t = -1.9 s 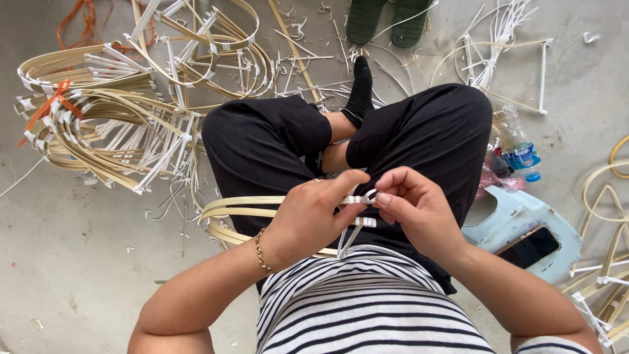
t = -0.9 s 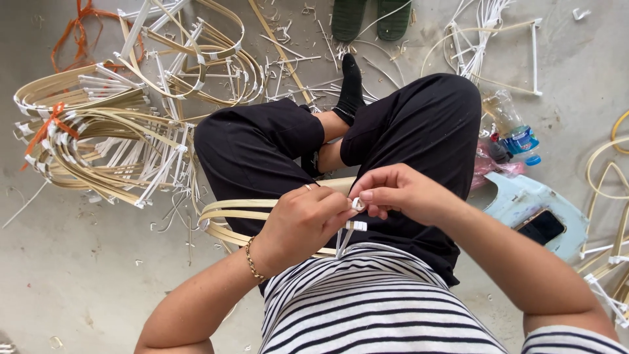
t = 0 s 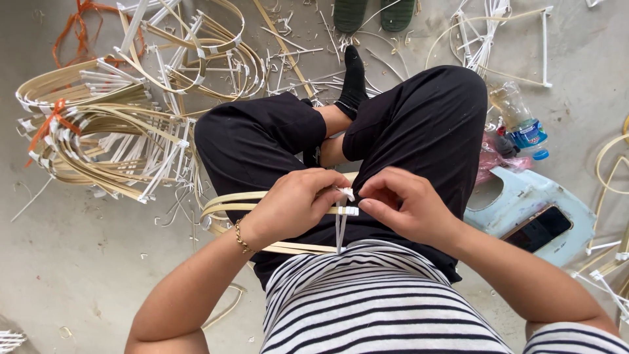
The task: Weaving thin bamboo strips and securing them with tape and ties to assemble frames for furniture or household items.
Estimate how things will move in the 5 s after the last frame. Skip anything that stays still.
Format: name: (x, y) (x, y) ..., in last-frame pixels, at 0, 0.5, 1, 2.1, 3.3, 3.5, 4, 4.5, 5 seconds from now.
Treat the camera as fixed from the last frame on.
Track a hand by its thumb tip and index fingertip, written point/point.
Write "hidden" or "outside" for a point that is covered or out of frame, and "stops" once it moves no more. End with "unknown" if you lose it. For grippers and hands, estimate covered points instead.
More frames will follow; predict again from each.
curved bamboo frame with white bindings: (258, 211) (256, 207) (261, 201) (266, 206) (341, 173) (325, 179) (308, 180) (296, 178) (297, 175)
green-handled scissors: hidden hidden hidden hidden hidden (436, 181) (424, 170) (442, 173) (446, 215)
left hand: (341, 196)/(345, 189) (352, 189)/(352, 183) (362, 205)/(353, 197) (362, 220)/(343, 203) (364, 177)/(374, 169) (356, 179)/(376, 166) (352, 198)/(360, 187) (360, 205)/(392, 186) (366, 210)/(401, 195)
right hand: (364, 205)/(365, 194) (362, 189)/(366, 193) (367, 193)/(371, 195) (348, 191)/(348, 186) (421, 191)/(448, 172) (433, 185)/(444, 174) (428, 178)/(442, 143) (458, 192)/(452, 152) (439, 260)/(427, 203)

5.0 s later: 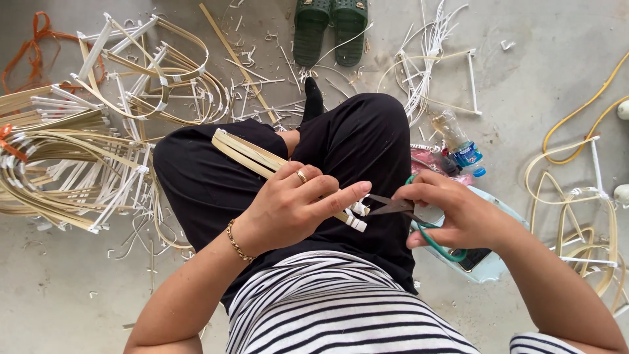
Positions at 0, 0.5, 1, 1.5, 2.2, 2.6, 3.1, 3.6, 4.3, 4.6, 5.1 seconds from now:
curved bamboo frame with white bindings: (275, 172) (276, 174) (306, 179) (276, 205) (299, 226) (281, 211) (243, 216) (246, 219) (260, 212) (250, 207) (249, 216)
green-handled scissors: (413, 209) (413, 205) (406, 214) (403, 219) hidden hidden hidden hidden hidden hidden hidden
red-handled pruning shears: (407, 161) (407, 161) (407, 161) (405, 168) (423, 179) (417, 204) (361, 216) stops
left hand: (340, 204)/(369, 185) (340, 204)/(367, 176) (300, 106)/(299, 96) (322, 154)/(333, 146) (309, 149)/(320, 134) (297, 170)/(312, 153) (310, 218)/(323, 197) (319, 217)/(328, 198) (331, 221)/(334, 213) (307, 189)/(314, 177) (315, 191)/(312, 184)
right hand: (409, 250)/(395, 199) (406, 226)/(398, 194) (400, 205)/(405, 191) (402, 189)/(426, 162) (438, 182)/(439, 172) (446, 205)/(442, 189) (346, 232)/(341, 217) (341, 226)/(349, 220) (360, 225)/(353, 223) (337, 179)/(334, 185) (336, 186)/(332, 186)

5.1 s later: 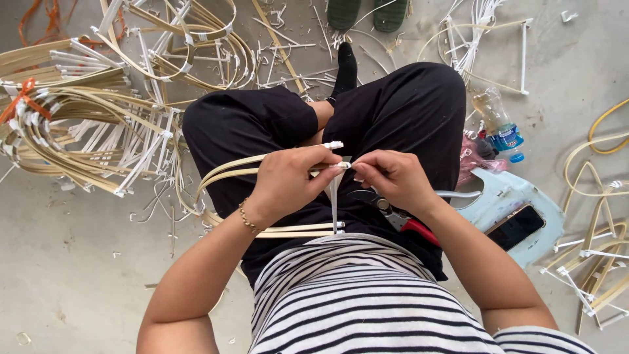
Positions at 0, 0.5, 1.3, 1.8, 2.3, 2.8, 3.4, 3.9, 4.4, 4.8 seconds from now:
left hand: (341, 172)/(338, 165) (335, 171)/(342, 163) (336, 171)/(341, 160) (328, 165)/(342, 153) (326, 166)/(337, 158) (334, 164)/(344, 155) (347, 174)/(352, 169) (346, 179)/(344, 151) (337, 176)/(340, 169) (339, 175)/(347, 168)
right hand: (361, 169)/(356, 169) (354, 169)/(350, 167) (353, 163)/(353, 156) (353, 172)/(350, 167) (357, 170)/(355, 163) (350, 187)/(350, 178) (353, 139)/(363, 138) (349, 145)/(357, 146) (363, 176)/(368, 172) (381, 171)/(371, 168)

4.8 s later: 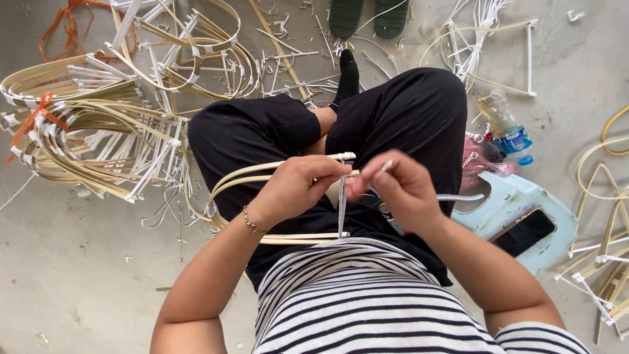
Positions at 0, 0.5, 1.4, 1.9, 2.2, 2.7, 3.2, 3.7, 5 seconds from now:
left hand: (338, 178)/(347, 171) (340, 183)/(343, 170) (347, 173)/(348, 166) (354, 189)/(358, 178) (345, 175)/(348, 170) (337, 167)/(332, 167) (350, 178)/(351, 174) (355, 192)/(344, 185) (351, 194)/(344, 172)
right hand: (379, 174)/(369, 171) (364, 202)/(355, 209) (375, 181)/(357, 186) (347, 122)/(348, 118) (376, 158)/(370, 150) (383, 203)/(365, 196) (354, 176)/(358, 171) (346, 162)/(355, 161) (365, 182)/(367, 172)

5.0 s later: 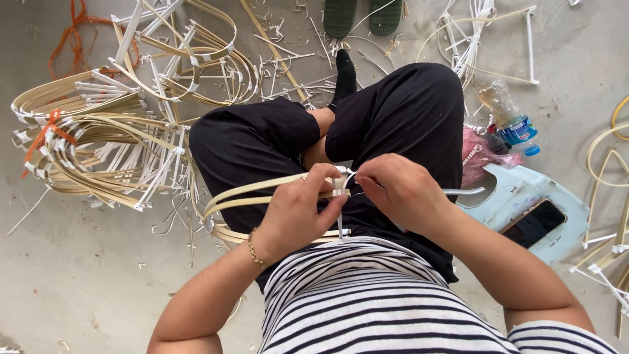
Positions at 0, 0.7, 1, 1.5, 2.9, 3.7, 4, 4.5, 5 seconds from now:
curved bamboo frame with white bindings: (270, 202) (268, 204) (273, 202) (272, 197) (270, 197) (332, 202) (305, 200) (288, 182) (333, 200)
green-handled scissors: hidden hidden hidden hidden hidden (445, 199) (421, 189) (420, 189) (506, 218)
left hand: (345, 199)/(337, 177) (351, 201)/(342, 196) (354, 207)/(341, 210) (353, 195)/(352, 187) (364, 202)/(343, 193) (330, 171)/(352, 158) (293, 154)/(309, 135) (271, 123)/(280, 105) (352, 156)/(361, 137)
right hand: (359, 186)/(361, 176) (359, 191)/(353, 178) (362, 185)/(357, 194) (363, 193)/(362, 203) (359, 197)/(354, 189) (489, 154)/(494, 148) (411, 206)/(420, 202) (421, 198)/(423, 196) (474, 201)/(508, 169)

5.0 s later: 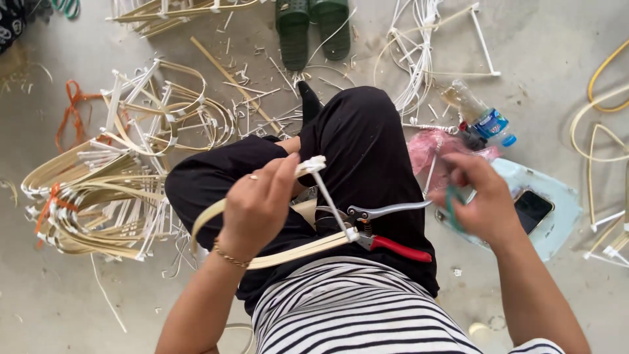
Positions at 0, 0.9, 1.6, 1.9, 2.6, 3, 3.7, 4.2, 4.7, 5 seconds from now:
curved bamboo frame with white bindings: (280, 216) (279, 217) (280, 211) (261, 238) (252, 239) (277, 234) (292, 184) (276, 173) (286, 156) (280, 164)
green-handled scissors: (452, 200) (360, 209) (447, 132) hidden hidden hidden hidden hidden hidden hidden
red-handled pruning shears: (371, 228) (371, 228) (371, 228) (371, 228) (371, 228) (408, 196) (352, 211) (356, 212) (367, 187) (459, 119)
left hand: (291, 173)/(291, 155) (310, 210)/(307, 203) (292, 186)/(298, 163) (244, 154)/(245, 132) (270, 170)/(260, 132) (243, 150)/(246, 121) (294, 207)/(281, 180) (304, 201)/(286, 179) (306, 193)/(290, 172) (274, 188)/(254, 168)
right hand: (435, 188)/(458, 150) (389, 227)/(363, 185) (445, 138)/(455, 113) (433, 156)/(439, 140) (383, 253)/(375, 196) (419, 238)/(412, 223) (383, 252)/(356, 187) (395, 247)/(363, 179) (384, 222)/(371, 185) (438, 156)/(457, 125)

